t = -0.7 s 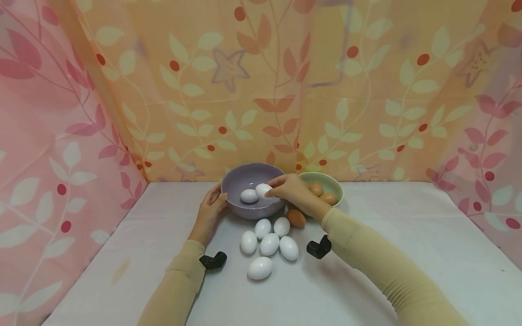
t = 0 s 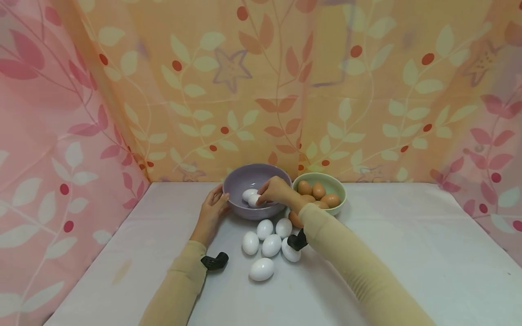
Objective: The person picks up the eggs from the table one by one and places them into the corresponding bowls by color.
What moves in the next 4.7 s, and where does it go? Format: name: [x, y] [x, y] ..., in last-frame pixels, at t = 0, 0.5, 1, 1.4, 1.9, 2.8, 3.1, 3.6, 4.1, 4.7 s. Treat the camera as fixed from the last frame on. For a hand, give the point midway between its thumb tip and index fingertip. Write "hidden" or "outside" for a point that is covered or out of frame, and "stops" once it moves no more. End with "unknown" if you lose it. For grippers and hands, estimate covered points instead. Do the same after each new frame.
white egg: [291, 250] [291, 250] [291, 250] [291, 250] [291, 250] [291, 250] [290, 249] [290, 249] [291, 250] [282, 211]
right hand: [256, 201] [256, 203] [257, 189] [271, 195] [287, 218] [292, 243] [291, 246] [289, 247] [288, 247] [280, 209]

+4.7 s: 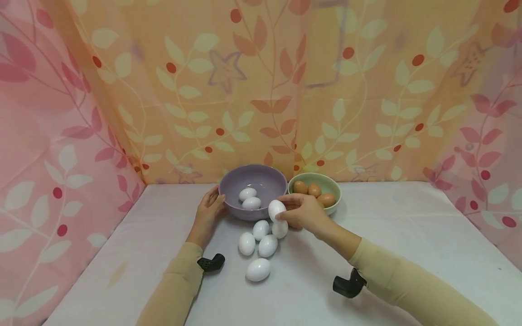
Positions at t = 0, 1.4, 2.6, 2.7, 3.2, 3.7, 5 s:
white egg: [277, 211] [260, 188] [255, 196] [255, 196] [254, 198] [255, 193] [255, 193]
right hand: [275, 208] [257, 185] [253, 196] [253, 197] [251, 192] [251, 201] [258, 256]

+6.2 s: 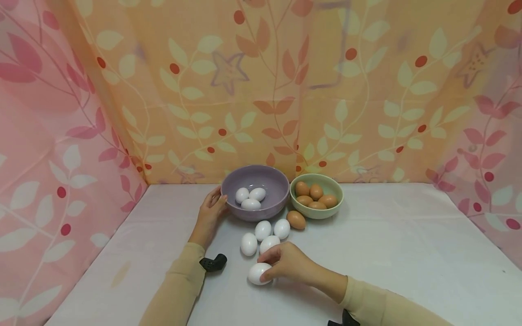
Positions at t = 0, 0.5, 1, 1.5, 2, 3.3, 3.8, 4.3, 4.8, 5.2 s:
white egg: [260, 273] [254, 237] [249, 206] [244, 199] [239, 200] [241, 195] stops
right hand: [258, 273] [252, 235] [246, 204] [241, 197] [236, 200] [242, 196] [262, 212] [273, 232] [271, 237] [270, 238]

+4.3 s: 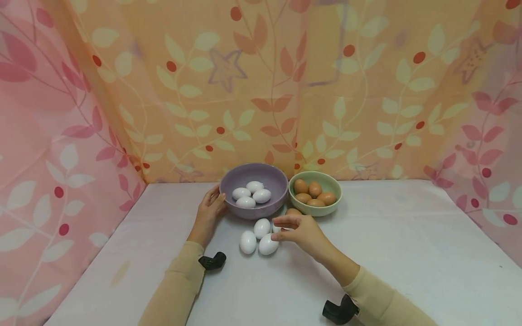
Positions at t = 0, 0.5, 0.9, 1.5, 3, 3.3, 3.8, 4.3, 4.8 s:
white egg: [268, 244] [268, 244] [268, 244] [269, 247] [269, 215] [262, 195] [251, 186] [250, 188] [250, 191]
right hand: [272, 230] [270, 235] [269, 236] [269, 242] [269, 213] [260, 193] [249, 184] [248, 185] [248, 190]

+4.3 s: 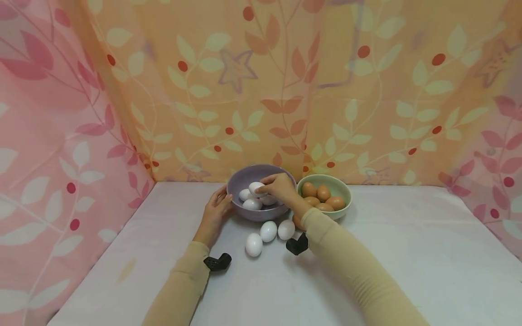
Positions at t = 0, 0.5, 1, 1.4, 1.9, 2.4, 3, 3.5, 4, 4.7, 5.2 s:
white egg: [258, 189] [258, 193] [260, 197] stops
right hand: [256, 187] [255, 191] [257, 196] [258, 198] [258, 194] [257, 207] [259, 225] [256, 234] [253, 237] [246, 244] [245, 248]

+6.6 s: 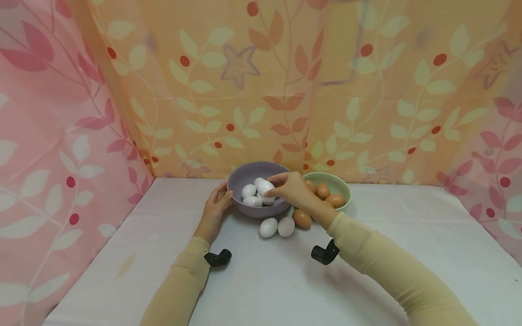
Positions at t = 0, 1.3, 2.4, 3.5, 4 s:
white egg: [266, 190] [266, 199] stops
right hand: [264, 189] [265, 199] [265, 200] [292, 219] [288, 224]

